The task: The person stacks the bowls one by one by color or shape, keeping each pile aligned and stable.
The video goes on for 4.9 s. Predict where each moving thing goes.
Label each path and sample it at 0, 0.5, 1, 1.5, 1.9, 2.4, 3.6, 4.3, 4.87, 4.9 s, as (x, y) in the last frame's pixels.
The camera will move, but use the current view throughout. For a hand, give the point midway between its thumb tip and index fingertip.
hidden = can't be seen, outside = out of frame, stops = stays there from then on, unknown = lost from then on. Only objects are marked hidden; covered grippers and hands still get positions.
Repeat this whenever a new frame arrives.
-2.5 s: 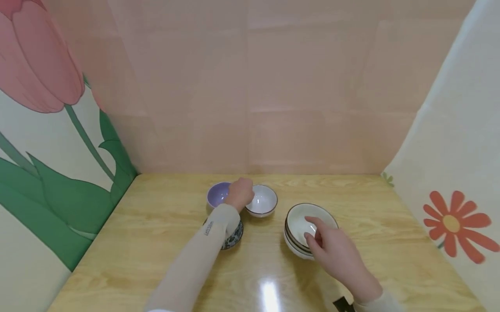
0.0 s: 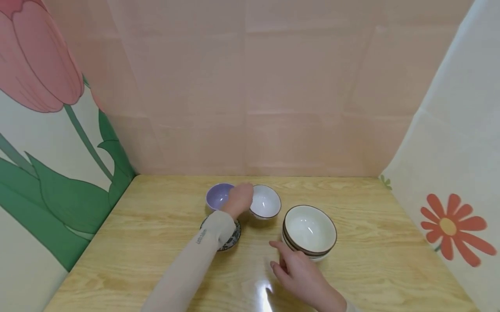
small white bowl with dark rim: (264, 202) (258, 197) (247, 202) (235, 207) (226, 213) (219, 218) (214, 226) (218, 228) stops
left hand: (262, 194) (258, 183) (247, 190) (234, 196) (224, 201) (218, 210) (212, 219) (215, 219) stops
right hand: (282, 254) (284, 244) (282, 239) (279, 233) (275, 231) (273, 232) (263, 230) (260, 231) (256, 229) (256, 228)

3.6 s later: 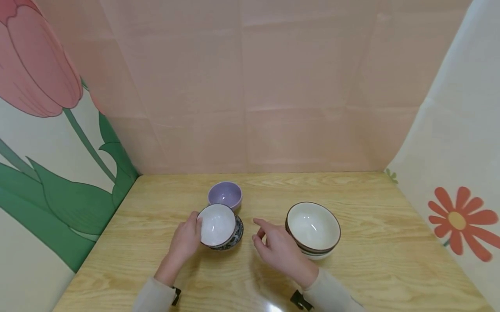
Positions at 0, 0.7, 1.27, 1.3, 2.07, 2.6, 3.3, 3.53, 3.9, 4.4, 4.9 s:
small white bowl with dark rim: (216, 225) (221, 227) (224, 227) (223, 227) (235, 227) (241, 227) stops
blue floral patterned bowl: (234, 238) (234, 238) (234, 238) (234, 238) (232, 250) (236, 249) stops
left hand: (214, 219) (218, 218) (220, 221) (220, 221) (231, 224) (237, 224) stops
right hand: (265, 228) (263, 229) (259, 227) (259, 227) (264, 224) (270, 221) stops

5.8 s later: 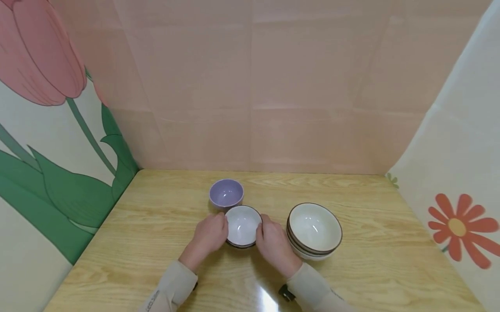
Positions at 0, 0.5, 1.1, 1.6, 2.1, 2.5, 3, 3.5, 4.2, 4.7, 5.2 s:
purple bowl: (227, 193) (227, 193) (227, 193) (227, 193) (227, 193) (227, 193) (227, 194) (221, 195) (217, 193) stops
left hand: (238, 221) (238, 222) (239, 221) (225, 198) (218, 182) (224, 191) (224, 194) (219, 195) (214, 192) stops
right hand: (272, 221) (272, 221) (272, 221) (272, 223) (275, 231) stops

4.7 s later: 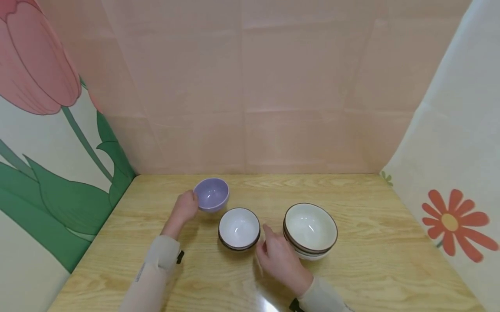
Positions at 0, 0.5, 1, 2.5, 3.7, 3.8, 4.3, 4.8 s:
purple bowl: (212, 195) (215, 195) (220, 198) (240, 219) (240, 222) stops
left hand: (208, 194) (211, 192) (218, 195) (237, 208) (238, 215) stops

